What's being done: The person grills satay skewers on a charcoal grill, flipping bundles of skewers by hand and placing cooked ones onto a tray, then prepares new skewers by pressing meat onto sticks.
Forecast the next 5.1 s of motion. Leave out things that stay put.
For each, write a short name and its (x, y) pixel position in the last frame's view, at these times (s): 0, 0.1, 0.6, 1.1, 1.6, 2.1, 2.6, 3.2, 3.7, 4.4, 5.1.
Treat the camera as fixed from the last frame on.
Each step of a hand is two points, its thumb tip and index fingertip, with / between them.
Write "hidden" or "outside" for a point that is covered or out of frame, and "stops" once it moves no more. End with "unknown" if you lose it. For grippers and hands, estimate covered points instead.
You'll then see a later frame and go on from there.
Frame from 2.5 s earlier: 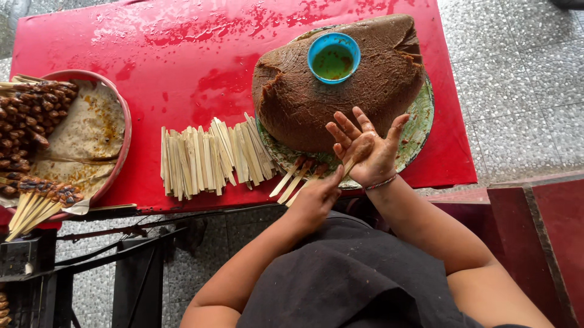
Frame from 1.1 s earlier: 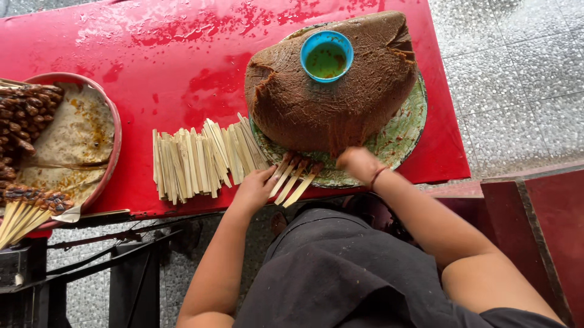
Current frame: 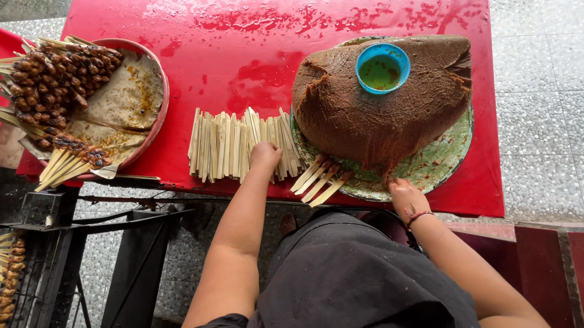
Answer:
flat bamboo satay skewer: hidden hidden (337, 171) (360, 182) (376, 183) (381, 183) (388, 173) (355, 156) (342, 196) stops
left hand: (283, 156)/(279, 157) (276, 153)/(277, 153) (334, 185)/(339, 175) (350, 202)/(357, 190) (366, 190)/(375, 188) (382, 202)/(379, 212) (371, 198)/(377, 184) (344, 189)/(357, 174) (322, 193)/(322, 192) (270, 157)/(262, 151) (348, 194)/(351, 179)
right hand: (392, 194)/(392, 193) (393, 195)/(397, 195) (401, 166)/(392, 166) (404, 193)/(411, 194) (411, 143)/(405, 165) (405, 141)/(391, 144) (467, 142)/(410, 126) (435, 139)/(410, 128) (395, 192)/(400, 189) (389, 194)/(391, 194) (384, 178)/(381, 165)

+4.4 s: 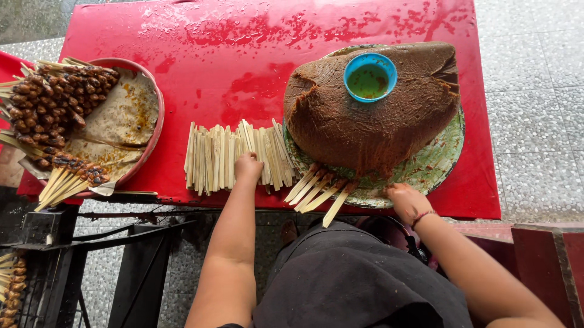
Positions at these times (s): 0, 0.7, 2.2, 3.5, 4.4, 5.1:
flat bamboo satay skewer: hidden (353, 184) (379, 185) (346, 205) stops
left hand: (266, 167)/(258, 162) (343, 203)/(345, 187) (370, 210)/(379, 192) (265, 178)/(256, 173) outside (242, 167)/(237, 170)
right hand: (387, 199)/(388, 199) (380, 184)/(376, 171) (434, 142)/(408, 160) (391, 203)/(389, 200) (409, 173)/(407, 179) (405, 175)/(397, 175)

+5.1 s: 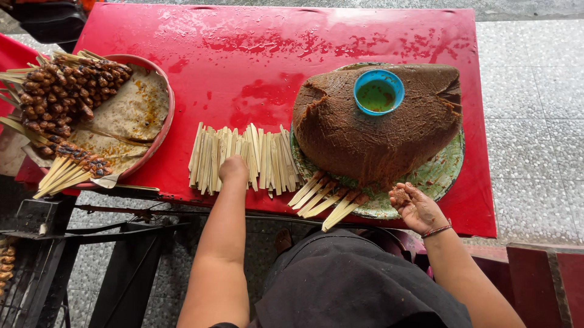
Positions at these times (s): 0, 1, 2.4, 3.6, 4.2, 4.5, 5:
flat bamboo satay skewer: hidden (372, 197) (357, 208) hidden hidden hidden hidden
bunch of raw satay skewers: hidden hidden hidden (341, 197) (220, 218) (78, 302) outside
left hand: (246, 169)/(241, 171) (374, 210)/(374, 221) (343, 223)/(340, 223) (342, 229)/(340, 223) (247, 258)/(245, 243) (119, 308)/(126, 294) outside/(60, 323)
right hand: (405, 187)/(398, 187) (404, 153)/(385, 170) (419, 174)/(415, 168) (361, 218)/(360, 224) (331, 196)/(329, 196) (233, 208)/(234, 207) (152, 253)/(155, 251)

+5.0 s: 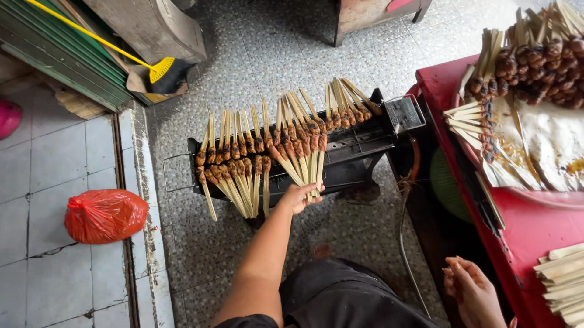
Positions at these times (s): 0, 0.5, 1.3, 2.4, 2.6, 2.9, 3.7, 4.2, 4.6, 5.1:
bunch of grilled satay skewers: (233, 137) (233, 137) (233, 137) (233, 137) (233, 137) (233, 137) (243, 137) (240, 126) (246, 116) (481, 118)
left hand: (319, 187)/(322, 186) (329, 226)/(328, 216) outside (191, 131)/(203, 111) (213, 128)/(234, 116) (231, 128)/(266, 115) (239, 121)/(257, 123) (229, 112)/(247, 112) (230, 150)/(241, 148) (431, 129)/(431, 116)
right hand: (456, 268)/(451, 264) (407, 213)/(403, 213) (299, 263)/(303, 276) (241, 298)/(244, 299) (187, 303)/(190, 304) (143, 291)/(146, 294) (144, 285)/(150, 289) (189, 327)/outside outside outside

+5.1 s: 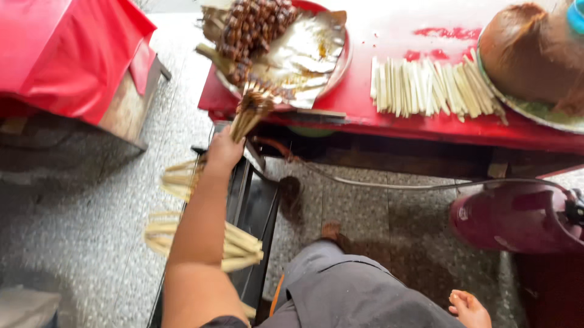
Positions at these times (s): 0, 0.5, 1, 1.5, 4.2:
bunch of grilled satay skewers: (251, 108) (272, 87) (274, 81) (265, 80) hidden
left hand: (244, 142)/(235, 136) (268, 121)/(244, 94) (274, 120)/(247, 88) (261, 93)/(225, 102) outside
right hand: (452, 295)/(449, 291) (441, 248)/(442, 246) (358, 121)/(356, 119) (299, 88)/(303, 88) outside

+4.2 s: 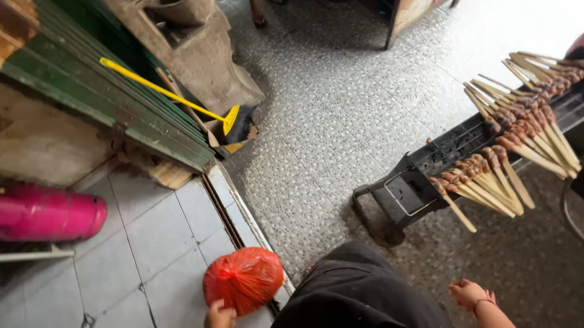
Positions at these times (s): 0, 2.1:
bunch of grilled satay skewers: (502, 105) (461, 125)
left hand: (237, 315)/(232, 303) (424, 112)/(427, 129)
right hand: (450, 289)/(450, 296) (281, 190)/(279, 184)

